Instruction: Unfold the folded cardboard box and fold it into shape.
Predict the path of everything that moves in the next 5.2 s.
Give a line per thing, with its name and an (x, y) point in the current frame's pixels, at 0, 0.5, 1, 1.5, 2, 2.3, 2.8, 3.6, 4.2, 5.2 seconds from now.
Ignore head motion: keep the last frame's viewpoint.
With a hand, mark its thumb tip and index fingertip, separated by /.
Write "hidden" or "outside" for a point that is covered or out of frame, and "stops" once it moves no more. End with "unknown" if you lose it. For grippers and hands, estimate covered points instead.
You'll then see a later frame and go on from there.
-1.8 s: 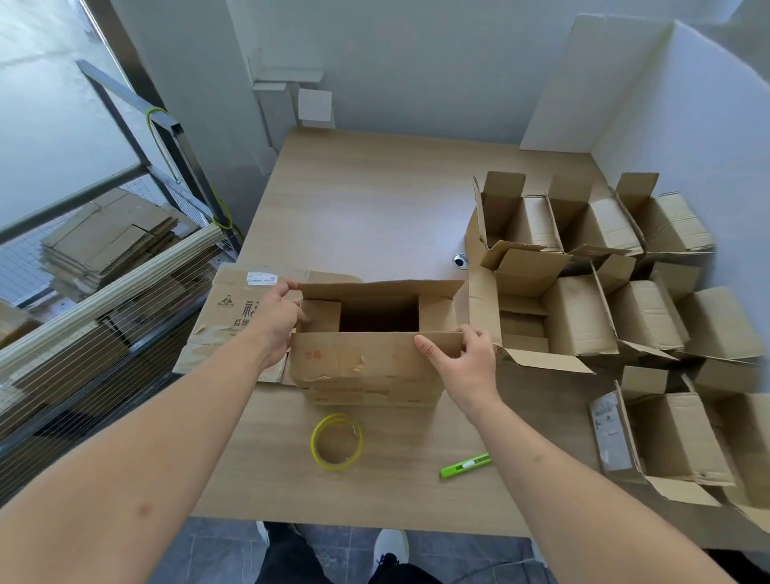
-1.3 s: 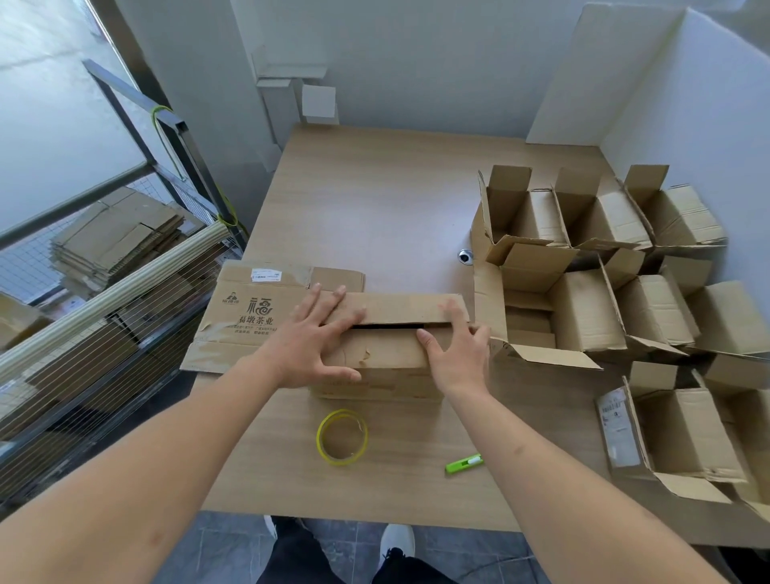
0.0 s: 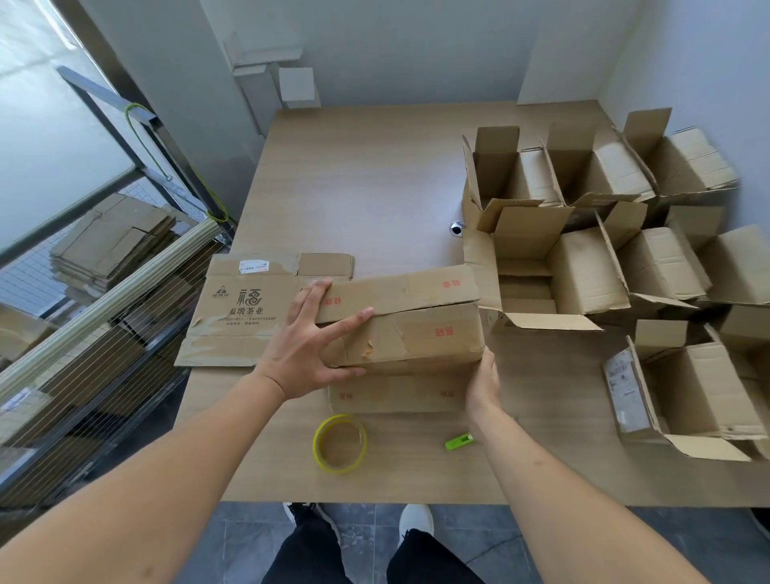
brown cardboard box with red print: (399, 337) (417, 348) (423, 347) (427, 361) (426, 354) (426, 352) (431, 347) (432, 362) (417, 364) (418, 372)
yellow tape roll: (339, 443) (339, 443) (339, 443) (339, 443) (339, 443) (339, 443) (339, 443) (339, 443) (339, 443) (342, 466)
green utility knife: (461, 441) (461, 441) (461, 441) (461, 441) (461, 441) (461, 441) (461, 441) (531, 408) (525, 435) (525, 435)
left hand: (364, 368)/(366, 309) (381, 379)/(391, 318) (390, 380)/(397, 321) (394, 390)/(400, 327) (395, 378)/(405, 318) (395, 375)/(406, 317) (400, 366)/(410, 309) (395, 391)/(410, 335) (388, 388)/(399, 329) (358, 485)/(340, 426)
right hand: (484, 347)/(471, 348) (489, 367)/(479, 364) (496, 362)/(496, 359) (504, 371)/(502, 368) (513, 361)/(498, 365) (508, 371)/(491, 367) (453, 414)/(505, 379) (515, 441)/(516, 392) (418, 360)/(431, 336) (418, 371)/(432, 341)

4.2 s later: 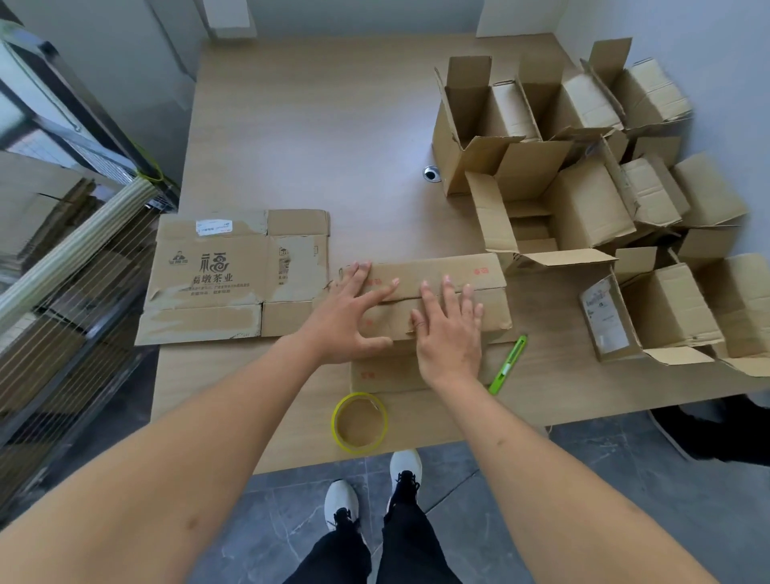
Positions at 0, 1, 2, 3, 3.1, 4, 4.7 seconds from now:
brown cardboard box with red print: (419, 313) (420, 321) (432, 347) (462, 337) (460, 338) (463, 333) (479, 329)
yellow tape roll: (360, 423) (361, 420) (430, 322) (471, 303) (477, 306) (492, 296) (511, 288)
left hand: (392, 340)/(397, 279) (374, 438)/(342, 385) (445, 350)/(435, 306) (477, 337)/(447, 295) (479, 339)/(447, 293) (479, 317)/(470, 304) (478, 279)/(490, 246)
right hand: (419, 309)/(428, 284) (420, 320)/(430, 288) (450, 325)/(437, 310) (475, 314)/(475, 322) (481, 308)/(481, 317) (476, 293)/(482, 307) (516, 294)/(530, 307)

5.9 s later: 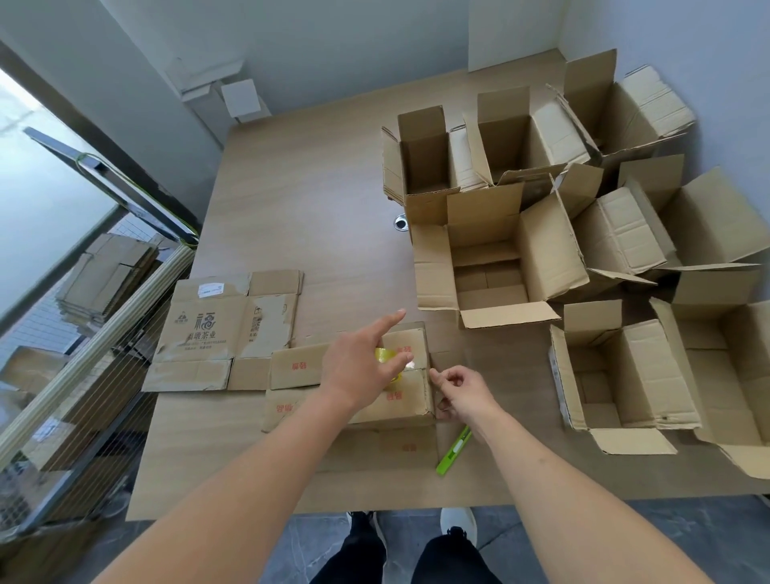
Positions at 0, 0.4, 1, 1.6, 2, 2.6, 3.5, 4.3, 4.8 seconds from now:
brown cardboard box with red print: (355, 395) (357, 394) (354, 400) (338, 399) (337, 400) (336, 399) (314, 403) (320, 400) (336, 399)
yellow tape roll: (385, 365) (392, 364) (384, 368) (277, 394) (239, 396) (201, 406) (206, 413) (247, 418) (254, 426)
left hand: (412, 347)/(404, 304) (413, 344)/(406, 301) (382, 361)/(403, 327) (301, 367)/(321, 324) (252, 375)/(274, 336) (223, 386)/(245, 348) (236, 399)/(246, 352) (268, 409)/(266, 360) (274, 409)/(267, 363)
right hand: (430, 373)/(440, 383) (433, 361)/(431, 381) (428, 356)/(422, 373) (414, 355)/(410, 365) (413, 357)/(411, 362) (412, 358)/(407, 360) (404, 359)/(405, 363) (283, 384)/(362, 363) (353, 387)/(375, 362)

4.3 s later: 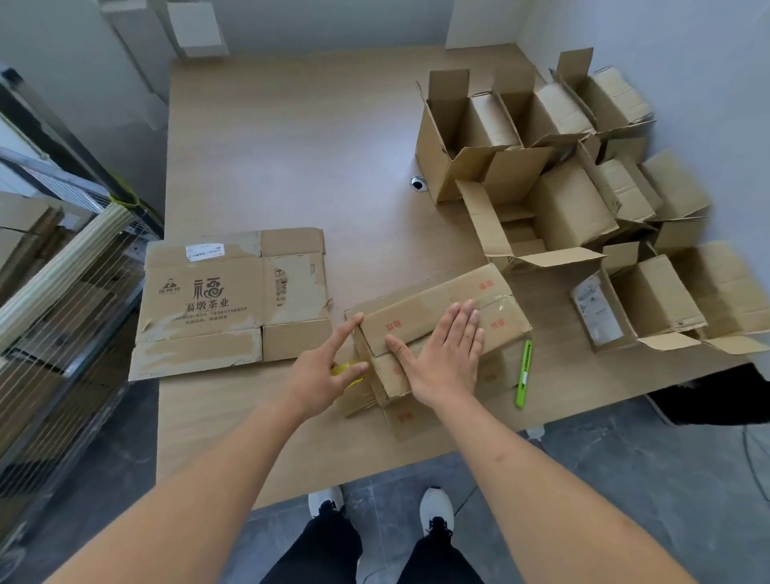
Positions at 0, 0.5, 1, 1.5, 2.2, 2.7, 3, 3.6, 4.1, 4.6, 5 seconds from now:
brown cardboard box with red print: (433, 343) (440, 338) (444, 333) (444, 334) (449, 338) (435, 333) stops
yellow tape roll: (346, 376) (358, 382) (368, 387) (366, 393) (361, 388) (335, 392) (322, 415) (334, 399) (328, 393) (324, 386) (324, 376)
green utility knife: (525, 372) (525, 372) (525, 372) (539, 366) (487, 355) (388, 362) (375, 369) (363, 399) (354, 407) (363, 416) (394, 424)
left hand: (367, 363)/(361, 311) (374, 362)/(366, 313) (380, 361)/(370, 316) (379, 363)/(371, 316) (380, 362)/(367, 313) (352, 384)/(347, 357) (346, 375)/(339, 384) (345, 378)/(341, 388) (348, 377)/(343, 389) (345, 376)/(339, 387) (344, 365)/(341, 376)
right hand: (391, 332)/(463, 304) (465, 326)/(477, 302) (512, 375)/(547, 340) (531, 391)/(528, 379) (474, 351)/(474, 351) (393, 363)/(394, 337) (387, 370)/(386, 345) (380, 396)/(383, 395) (382, 397)/(380, 400) (386, 402)/(390, 392) (415, 414)/(417, 404)

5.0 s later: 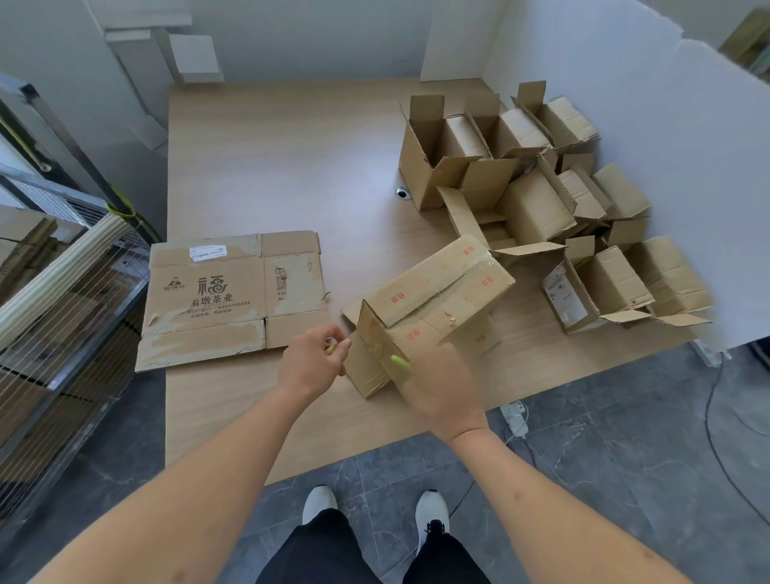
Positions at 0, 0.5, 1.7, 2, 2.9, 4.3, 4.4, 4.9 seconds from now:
brown cardboard box with red print: (431, 309) (435, 313) (448, 326) (442, 329) (421, 295) (441, 285) stops
yellow tape roll: (330, 349) (319, 326) (389, 295) (391, 309) (389, 308) (416, 336) (426, 334) (425, 341)
green utility knife: (402, 362) (498, 345) (525, 346) stops
left hand: (348, 339)/(345, 348) (333, 311)/(331, 323) (415, 291)/(404, 297) (407, 297)/(398, 308) (395, 296)/(393, 306) (423, 315)/(418, 322) (432, 314)/(426, 321) (452, 338)/(443, 304)
right hand: (414, 376)/(415, 368) (507, 338)/(510, 341) (528, 325)/(528, 329) (468, 317)/(501, 293) (428, 297)/(429, 270) (433, 314)/(423, 313) (447, 307)/(438, 315) (464, 313)/(466, 314)

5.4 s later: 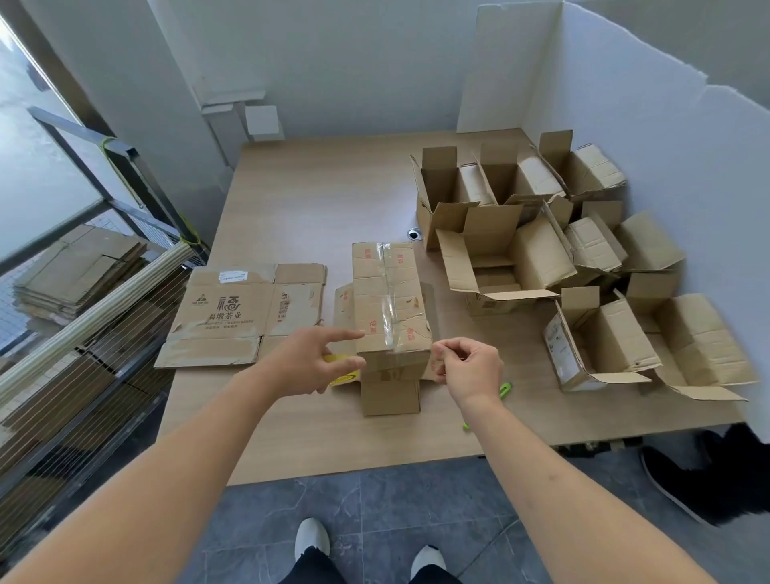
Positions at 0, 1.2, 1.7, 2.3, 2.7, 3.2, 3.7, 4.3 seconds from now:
brown cardboard box with red print: (390, 319) (390, 312) (389, 310) (386, 307) stops
yellow tape roll: (342, 368) (344, 352) (343, 351) (347, 354) (343, 355) (328, 353) (333, 346) (334, 354)
green utility knife: (497, 396) (497, 396) (497, 396) (497, 396) (497, 396) (497, 396) (481, 393) (461, 389)
left hand: (361, 357)/(364, 327) (359, 347)/(364, 329) (359, 347)/(364, 328) (363, 356)/(364, 328) (350, 358)/(366, 327) (347, 350)/(347, 329) (353, 344)/(346, 345) (350, 348)/(349, 352)
right hand: (439, 350)/(433, 351) (430, 350)/(433, 347) (426, 343)/(430, 335) (382, 353)/(383, 355) (384, 343)/(390, 356) (386, 349)/(391, 355) (475, 359)/(472, 349) (452, 401)/(470, 394)

